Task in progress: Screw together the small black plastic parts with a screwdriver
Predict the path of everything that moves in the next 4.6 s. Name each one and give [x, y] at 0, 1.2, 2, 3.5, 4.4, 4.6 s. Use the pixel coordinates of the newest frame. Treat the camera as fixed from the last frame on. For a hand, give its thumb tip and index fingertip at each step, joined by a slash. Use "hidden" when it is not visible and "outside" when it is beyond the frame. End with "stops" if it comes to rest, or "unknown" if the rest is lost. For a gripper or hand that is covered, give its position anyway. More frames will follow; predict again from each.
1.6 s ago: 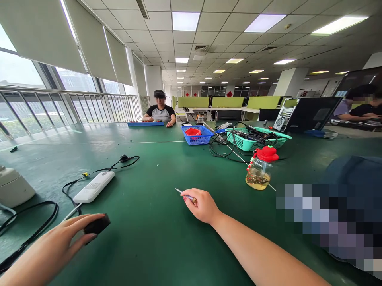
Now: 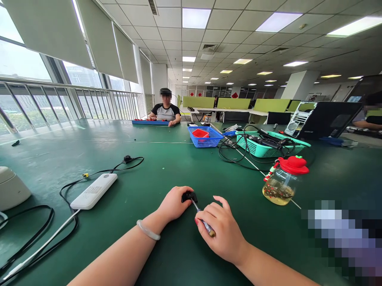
screwdriver with clear handle: [203, 218] [199, 226] [201, 223] stops
right hand: [201, 218]/[198, 223] [196, 228]/[195, 231] [199, 222]/[197, 228] [196, 228]/[196, 232] [197, 224]/[197, 229] [198, 225]/[197, 230]

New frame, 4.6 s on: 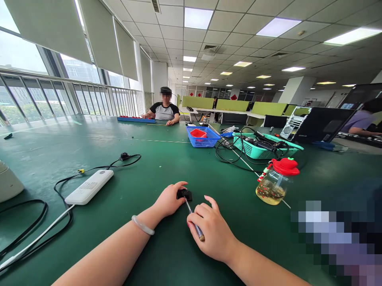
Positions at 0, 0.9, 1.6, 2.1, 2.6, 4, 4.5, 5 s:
screwdriver with clear handle: [195, 220] [198, 210] [196, 221] [195, 221] [195, 222] [195, 217] [195, 214] [203, 204]
left hand: [183, 199]/[188, 184] [186, 200]/[190, 192] [186, 200]/[189, 191] stops
right hand: [192, 222]/[191, 227] [197, 211]/[192, 214] [192, 220]/[190, 225] [192, 220]/[190, 224] [191, 221]/[190, 223] [195, 215]/[189, 217] [196, 213]/[189, 214] [200, 203]/[195, 204]

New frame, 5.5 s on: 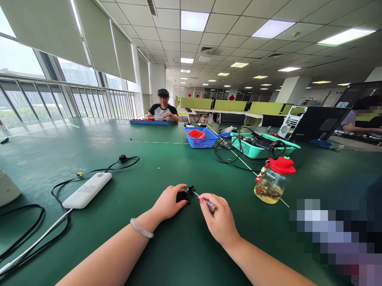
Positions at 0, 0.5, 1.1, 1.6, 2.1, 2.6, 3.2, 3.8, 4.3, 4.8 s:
screwdriver with clear handle: [205, 201] [201, 207] [202, 206] [202, 205] [200, 205] [201, 204] [201, 203] [206, 196] [210, 190] [208, 192]
left hand: [185, 202]/[187, 187] [185, 203]/[189, 192] [186, 204]/[189, 192] [186, 201]/[190, 192] [186, 202]/[190, 191] [186, 200]/[190, 191] [184, 195]/[189, 185] [175, 189]/[180, 186] [177, 192]/[175, 190] [188, 201]/[191, 191]
right hand: [204, 199]/[199, 201] [200, 205]/[197, 207] [200, 203]/[198, 205] [199, 203]/[197, 205] [199, 205]/[197, 206] [199, 205]/[197, 204] [199, 204]/[196, 202] [204, 198]/[202, 195] [209, 191]/[207, 190] [207, 193]/[203, 190]

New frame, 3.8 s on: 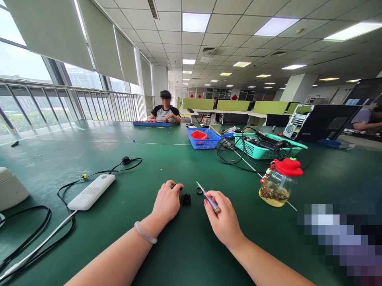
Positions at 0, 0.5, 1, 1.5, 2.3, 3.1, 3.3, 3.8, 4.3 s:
screwdriver with clear handle: [209, 199] [214, 192] [211, 194] [206, 198] stops
black plastic socket housing: [186, 199] [186, 199] [183, 198] [181, 196] [185, 201] [139, 235] [98, 244] [53, 253] [53, 253]
small black insert with metal contacts: [199, 191] [199, 191] [199, 191] [199, 191] [190, 201] [145, 241] [104, 246] [65, 253] [15, 262]
black rectangular plastic frame: [177, 189] hidden hidden hidden hidden hidden hidden outside outside
left hand: [178, 190]/[183, 187] [180, 194]/[178, 192] [191, 203]/[194, 192] [183, 197]/[185, 188] [191, 205]/[189, 200] [148, 232]/[147, 225] [109, 239]/[108, 231] unknown
right hand: [207, 201]/[205, 197] [213, 193]/[210, 191] [210, 195]/[207, 192] [206, 197]/[202, 196] [223, 184]/[214, 192] [219, 183]/[212, 192] stops

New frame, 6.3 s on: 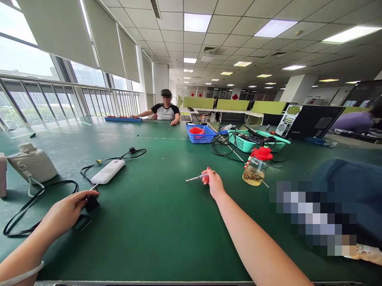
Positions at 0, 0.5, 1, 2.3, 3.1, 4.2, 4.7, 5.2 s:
screwdriver with clear handle: [198, 177] [198, 178] [198, 178] [198, 179] [197, 179] [197, 187] [193, 190] [191, 194]
black plastic socket housing: hidden hidden hidden hidden [92, 205] [181, 181] stops
left hand: [87, 198]/[96, 194] [90, 202]/[96, 196] [79, 229]/[84, 210] [99, 204]/[101, 194] [92, 204]/[95, 198] [183, 185]/[183, 177] stops
right hand: [207, 166]/[203, 174] [206, 166]/[202, 174] [206, 167]/[202, 174] [207, 166]/[202, 174] [205, 166]/[201, 175] [195, 185]/[194, 189] [189, 190]/[188, 193] [187, 195]/[189, 198]

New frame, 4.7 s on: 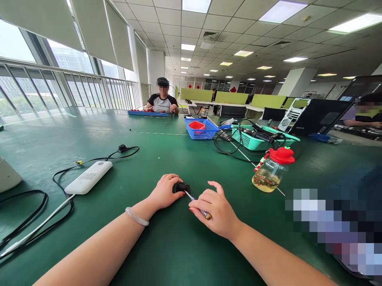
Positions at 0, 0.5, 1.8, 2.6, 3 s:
screwdriver with clear handle: [198, 205] [195, 209] [197, 202] [202, 198] [202, 202]
small black insert with metal contacts: hidden hidden [185, 180] [192, 174] [192, 174]
right hand: [193, 205]/[191, 208] [190, 210]/[192, 213] [195, 202]/[194, 206] [199, 197]/[196, 199] [199, 201]/[195, 205]

